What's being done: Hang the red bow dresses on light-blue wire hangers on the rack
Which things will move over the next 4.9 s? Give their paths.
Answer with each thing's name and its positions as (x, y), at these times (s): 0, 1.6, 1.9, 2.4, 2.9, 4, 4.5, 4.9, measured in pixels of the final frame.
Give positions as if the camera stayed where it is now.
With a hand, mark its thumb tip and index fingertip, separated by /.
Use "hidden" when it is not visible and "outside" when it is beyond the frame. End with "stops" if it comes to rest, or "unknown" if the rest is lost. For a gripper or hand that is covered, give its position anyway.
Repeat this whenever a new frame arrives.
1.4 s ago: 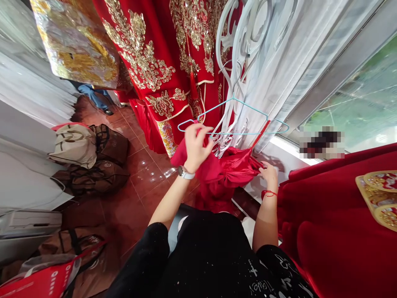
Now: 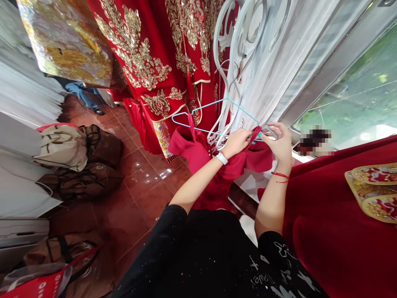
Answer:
left hand: (247, 140)/(252, 138) (195, 126)/(193, 121) (198, 124)/(196, 120) (218, 128)/(222, 120) (254, 137)/(251, 137) (254, 139)/(250, 142) (250, 138)/(248, 140) (249, 138)/(247, 140)

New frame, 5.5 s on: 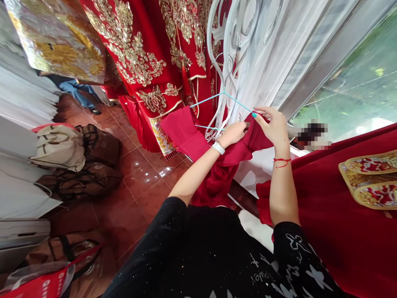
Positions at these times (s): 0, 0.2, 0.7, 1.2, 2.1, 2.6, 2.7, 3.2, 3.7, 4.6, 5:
red bow dress: (220, 164) (222, 162) (214, 161) (215, 161) (219, 160) (213, 173) (213, 174) (215, 171) (215, 173) (204, 173) (204, 173)
light-blue wire hanger: (221, 111) (222, 109) (225, 110) (225, 107) (224, 114) (218, 107) (218, 107) (218, 107) (218, 107) (229, 112) (233, 111)
left hand: (243, 130)/(248, 131) (230, 123)/(234, 109) (179, 126)/(163, 112) (187, 116)/(185, 106) (164, 124)/(164, 115) (177, 139)/(180, 136) (177, 140)/(180, 134) (187, 148)/(189, 146) (184, 149)/(185, 152) (179, 139)/(176, 134) (189, 127)/(188, 125)
right hand: (252, 114)/(251, 112) (257, 116)/(259, 112) (246, 153)/(255, 141) (255, 122)/(252, 112) unknown

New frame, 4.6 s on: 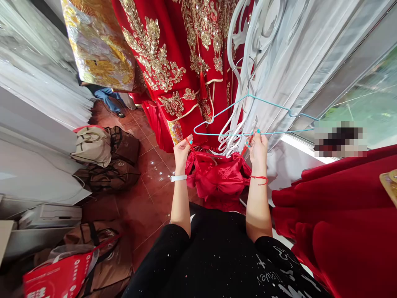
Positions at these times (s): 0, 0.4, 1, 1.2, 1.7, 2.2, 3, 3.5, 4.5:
red bow dress: (218, 175) (219, 175) (226, 176) (228, 176) (225, 180) (241, 177) (232, 174) (235, 171) (226, 174)
light-blue wire hanger: (250, 115) (255, 115) (248, 115) (247, 115) (243, 115) (243, 116) (240, 116) (244, 113) (244, 115)
left hand: (195, 141)/(192, 136) (205, 130)/(205, 127) (214, 128)/(211, 132) (212, 128)/(207, 132) (212, 129)/(205, 132) (209, 130)/(203, 133) (210, 126)/(205, 132) (211, 132)/(207, 125) (193, 156)/(189, 156)
right hand: (255, 129)/(252, 135) (258, 129)/(254, 137) (270, 134)/(272, 134) (291, 144)/(305, 135) (292, 178)/(306, 147) unknown

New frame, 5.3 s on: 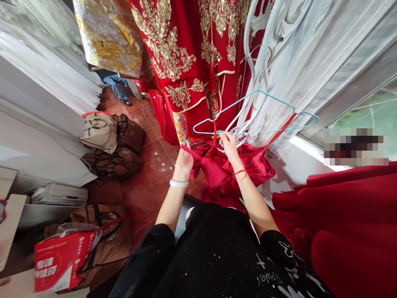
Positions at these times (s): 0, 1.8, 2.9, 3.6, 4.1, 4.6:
red bow dress: (228, 170) (232, 167) (242, 167) (237, 164) (237, 160) (231, 163)
light-blue wire hanger: (258, 112) (254, 110) (250, 113) (247, 112) (249, 109) (253, 110)
left hand: (183, 142)/(184, 142) (206, 128)/(208, 115) (277, 140)/(281, 137) (271, 138)/(276, 136) (203, 122)/(203, 120) (205, 141)/(201, 130)
right hand: (219, 130)/(213, 135) (280, 170)/(280, 172) (309, 131)/(312, 126) (286, 135)/(293, 128) (250, 148)/(251, 146) (210, 130)/(211, 124)

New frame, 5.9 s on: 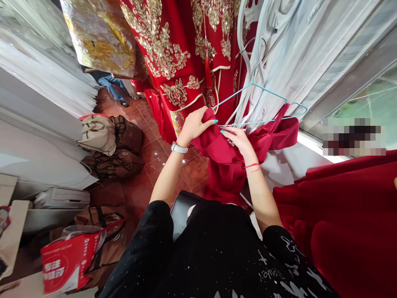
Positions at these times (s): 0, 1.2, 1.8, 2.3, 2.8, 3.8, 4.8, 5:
red bow dress: (231, 161) (240, 164) (243, 163) (236, 159) (232, 156) (233, 157) (227, 167) (227, 169)
light-blue wire hanger: (252, 103) (248, 107) (248, 106) (247, 104) (246, 104) (249, 103) (243, 102) (243, 102)
left hand: (216, 121)/(211, 115) (276, 130)/(276, 127) (275, 130)/(276, 128) (269, 122)/(281, 119) (197, 120)/(199, 114) (197, 113)/(199, 102) (188, 136)/(192, 132) (190, 141)/(194, 139)
right hand: (221, 133)/(220, 131) (315, 123)/(314, 122) (305, 119)/(309, 123) (276, 117)/(283, 104) (271, 121)/(290, 100) (295, 108)/(291, 102) (278, 133)/(273, 131) (272, 140)/(266, 137)

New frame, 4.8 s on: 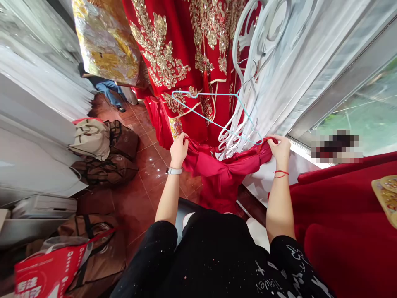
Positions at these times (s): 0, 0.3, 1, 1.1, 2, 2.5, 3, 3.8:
red bow dress: (223, 172) (223, 174) (223, 178) (221, 181) (215, 177) (214, 174) (224, 176) (237, 176)
light-blue wire hanger: (230, 112) (230, 112) (230, 112) (230, 112) (246, 117) (249, 117) (247, 117) (243, 118)
left hand: (186, 141)/(190, 138) (188, 146)/(191, 144) (194, 153)/(194, 157) (196, 154)/(198, 156) (189, 137)/(190, 134) (205, 124)/(205, 126) (209, 125)/(208, 129) (205, 126)/(203, 130)
right hand: (270, 140)/(265, 138) (264, 147)/(259, 143) (260, 157)/(254, 156) (259, 158)/(254, 158) (258, 137)/(258, 136) (257, 138)/(259, 137) (268, 142)/(269, 139) (297, 131)/(320, 106)

